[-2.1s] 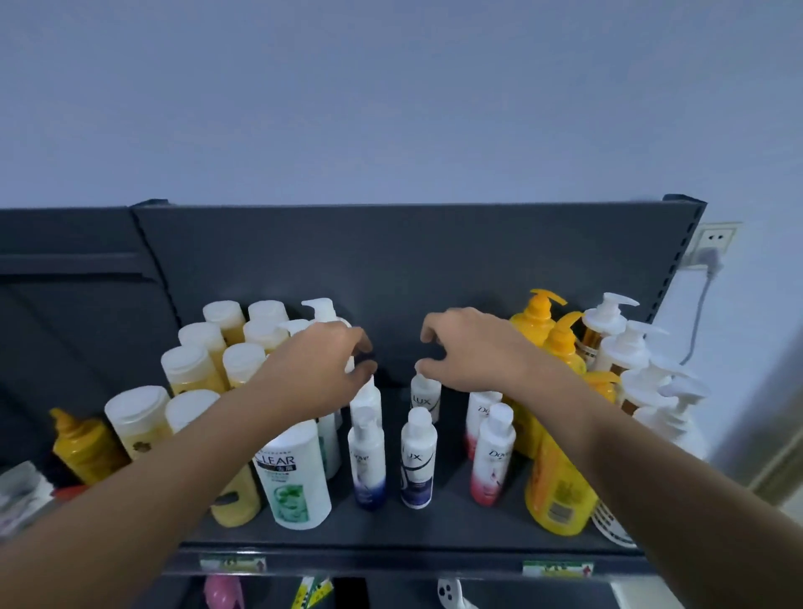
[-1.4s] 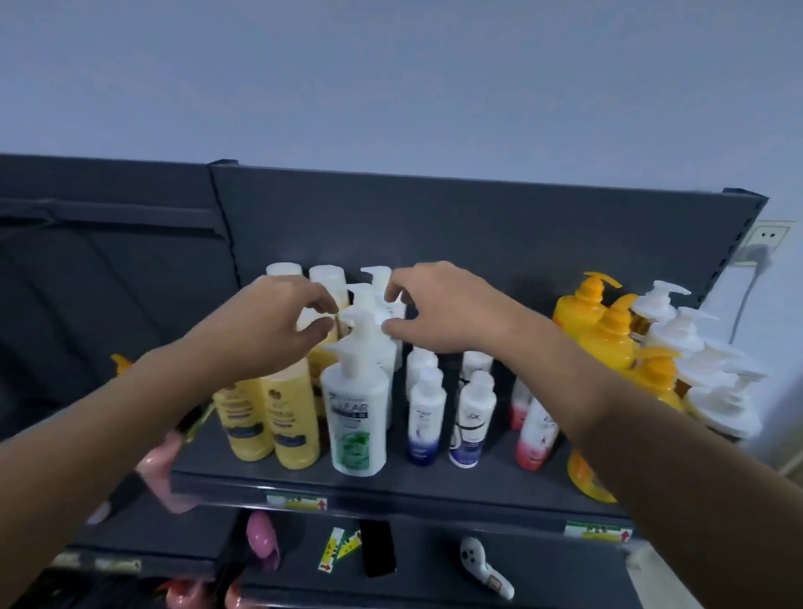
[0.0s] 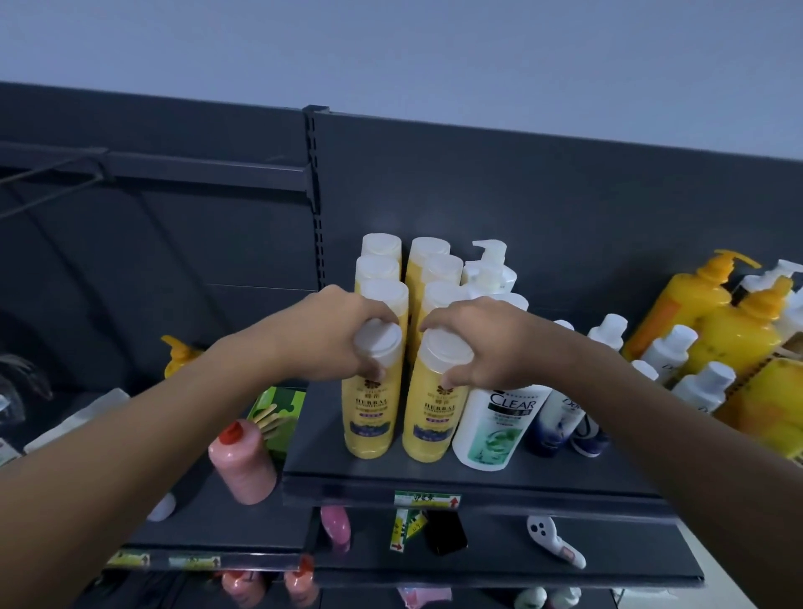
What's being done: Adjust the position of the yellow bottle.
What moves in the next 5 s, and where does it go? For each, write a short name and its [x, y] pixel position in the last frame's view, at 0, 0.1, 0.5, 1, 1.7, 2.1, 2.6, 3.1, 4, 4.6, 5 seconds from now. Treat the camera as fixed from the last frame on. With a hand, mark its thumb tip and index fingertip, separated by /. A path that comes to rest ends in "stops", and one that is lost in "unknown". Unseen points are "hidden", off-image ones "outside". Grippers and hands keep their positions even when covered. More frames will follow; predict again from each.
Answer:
yellow Herbal shampoo bottle: [442, 298] [442, 298] [442, 298] [438, 313] stops
left hand: [388, 373]/[397, 315] [387, 374]/[397, 315] [404, 293]/[394, 276] [396, 307]/[405, 279] [394, 308]/[401, 280] [390, 303]/[401, 279] [406, 291]/[398, 275] [395, 272]/[397, 255] stops
right hand: [438, 379]/[419, 321] [437, 380]/[419, 323] [426, 294]/[427, 268] [436, 314]/[426, 278] [442, 320]/[421, 288] [439, 319]/[420, 288] [443, 317]/[422, 287] [439, 265]/[428, 244] [425, 282]/[427, 255] [441, 277]/[442, 265] [438, 278]/[452, 270]

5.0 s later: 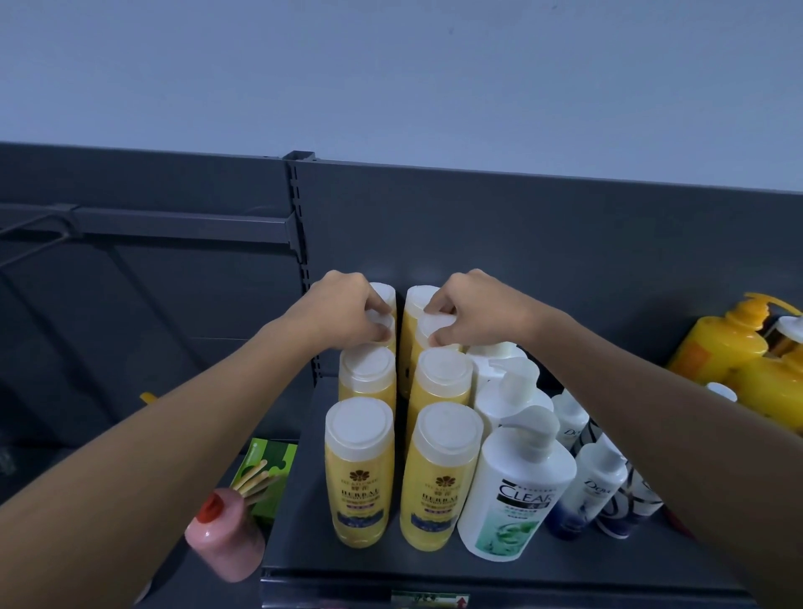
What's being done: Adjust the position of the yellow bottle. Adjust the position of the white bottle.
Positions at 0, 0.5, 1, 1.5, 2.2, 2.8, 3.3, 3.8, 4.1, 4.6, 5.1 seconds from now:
left hand: [391, 329]/[390, 307] [394, 295]/[380, 284] [388, 289]/[392, 286] [387, 287]/[393, 288] [444, 278]/[447, 275] [516, 383]/[532, 371] [514, 374]/[540, 375] [514, 312]/[512, 321] [506, 345]/[508, 314] [495, 337]/[512, 328] [505, 345]/[517, 326]
right hand: [435, 337]/[450, 329] [418, 308]/[424, 289] [436, 302]/[402, 283] [446, 303]/[411, 287] [501, 321]/[492, 303] [520, 462]/[517, 418] [530, 447]/[517, 402] [532, 414]/[532, 373] [541, 309]/[536, 294] [501, 325]/[491, 297] [508, 316]/[494, 297]

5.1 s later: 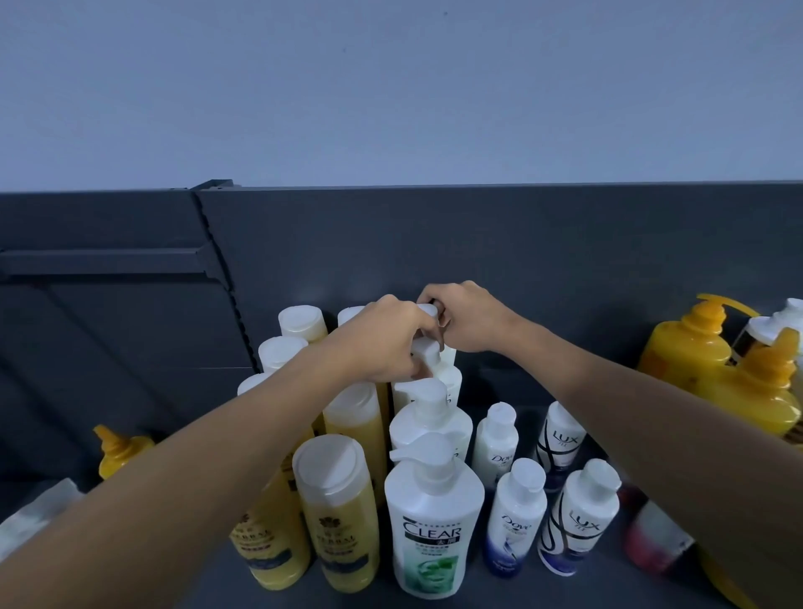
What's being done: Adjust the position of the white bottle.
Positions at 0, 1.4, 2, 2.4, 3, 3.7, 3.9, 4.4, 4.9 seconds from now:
small pink and white Dove bottle: [660, 535] [660, 535] [660, 535] [660, 535] [660, 535] [660, 535] [660, 535] [660, 535] [680, 528]
small pink and white Dove bottle: outside outside outside outside outside outside outside outside [755, 487]
left hand: [422, 366]/[438, 345] [545, 511]/[543, 451] [540, 521]/[518, 469] [544, 515]/[519, 463] [528, 443]/[515, 402] [520, 448]/[507, 420] [521, 450]/[509, 418] [654, 420]/[641, 387] [638, 427]/[648, 424]
right hand: [438, 333]/[423, 314] [585, 505]/[576, 453] [602, 532]/[577, 495] [615, 536]/[578, 500] [565, 436]/[546, 385] [576, 463]/[554, 434] [573, 464]/[552, 431] [683, 477]/[661, 429] [694, 522]/[694, 490]

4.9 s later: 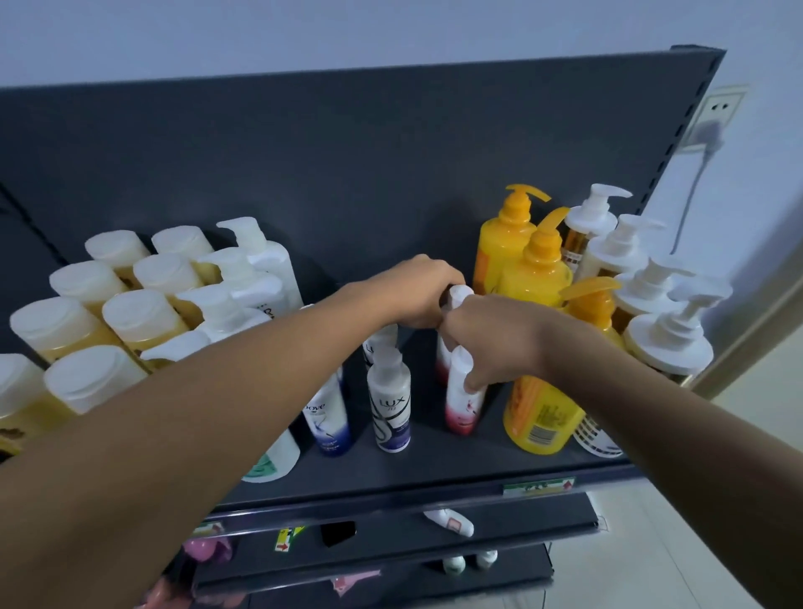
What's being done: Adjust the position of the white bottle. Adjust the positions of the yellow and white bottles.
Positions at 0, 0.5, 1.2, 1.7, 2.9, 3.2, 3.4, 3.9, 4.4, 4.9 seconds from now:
large yellow pump bottle: [555, 389] [555, 389] [555, 389] [555, 389] [546, 371] stops
large yellow pump bottle: [533, 283] [533, 283] [533, 283] [533, 283] [519, 278] [512, 284] stops
large yellow pump bottle: [504, 249] [504, 249] [504, 249] [504, 249] [504, 249] [504, 249] [504, 249] [506, 233] [511, 231] [561, 217]
left hand: [439, 313]/[452, 309] [428, 326]/[436, 320] [412, 298]/[432, 276] [464, 283]/[464, 253] [519, 264]/[507, 258] [486, 261]/[499, 240] [508, 234]/[494, 197] [523, 222]/[503, 197] [521, 224]/[503, 185] [602, 190]/[607, 161]
right hand: [468, 383]/[472, 358] [450, 389]/[445, 358] [452, 345]/[448, 291] [552, 330]/[539, 264] [560, 328]/[590, 296] [560, 334]/[526, 275] [601, 322]/[564, 262] [673, 346]/[634, 302] [667, 336]/[643, 288] [626, 246]/[620, 221]

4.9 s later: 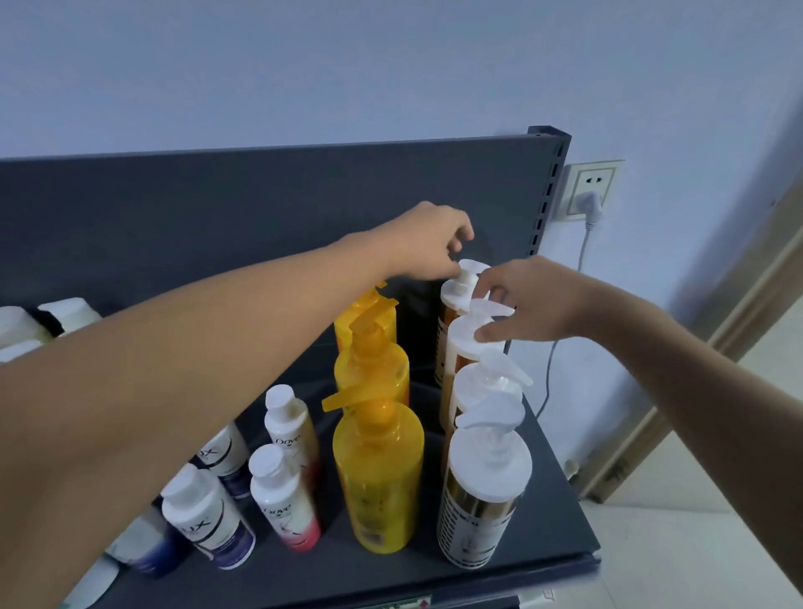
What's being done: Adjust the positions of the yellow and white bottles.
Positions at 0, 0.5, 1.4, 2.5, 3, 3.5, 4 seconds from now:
white and gold pump bottle: [479, 402] [479, 402] [479, 402] [479, 402] [467, 401] [463, 406] [461, 415]
white and gold pump bottle: [469, 349] [470, 342] [462, 341] [445, 405] stops
white and gold pump bottle: [458, 308] [460, 303] [442, 308] [452, 287] stops
left hand: [459, 270]/[468, 238] [475, 295]/[466, 279] [455, 290]/[442, 274] [479, 386]/[492, 340] [502, 380]/[506, 356] [484, 370]/[492, 362] [487, 370]/[490, 372]
right hand: [473, 335]/[476, 304] [472, 337]/[466, 309] [467, 329]/[466, 310] [553, 391]/[536, 367] [478, 462]/[501, 422] [490, 443]/[508, 417] [494, 443]/[509, 410]

